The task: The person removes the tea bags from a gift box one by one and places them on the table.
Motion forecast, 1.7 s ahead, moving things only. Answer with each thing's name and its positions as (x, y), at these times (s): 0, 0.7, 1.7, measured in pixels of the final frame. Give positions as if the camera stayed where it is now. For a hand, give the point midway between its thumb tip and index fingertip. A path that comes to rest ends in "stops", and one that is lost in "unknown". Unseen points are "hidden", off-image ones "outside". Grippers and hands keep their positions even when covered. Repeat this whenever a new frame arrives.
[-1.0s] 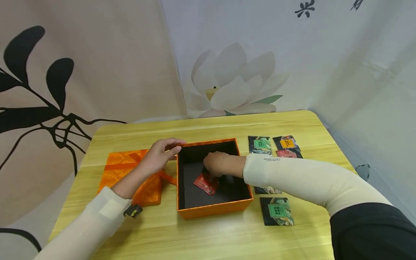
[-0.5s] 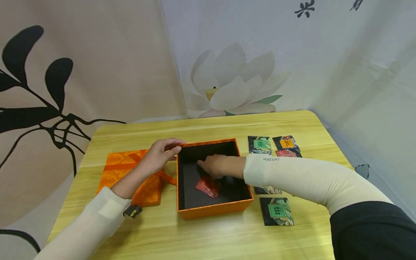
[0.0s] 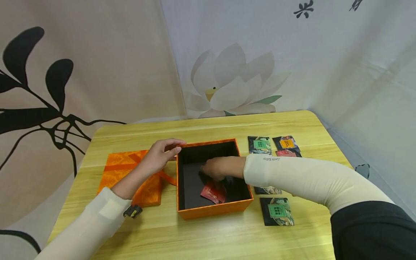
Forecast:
red and black tea bag: (214, 191) (209, 196) (229, 169)
right hand: (208, 180) (202, 187) (220, 159)

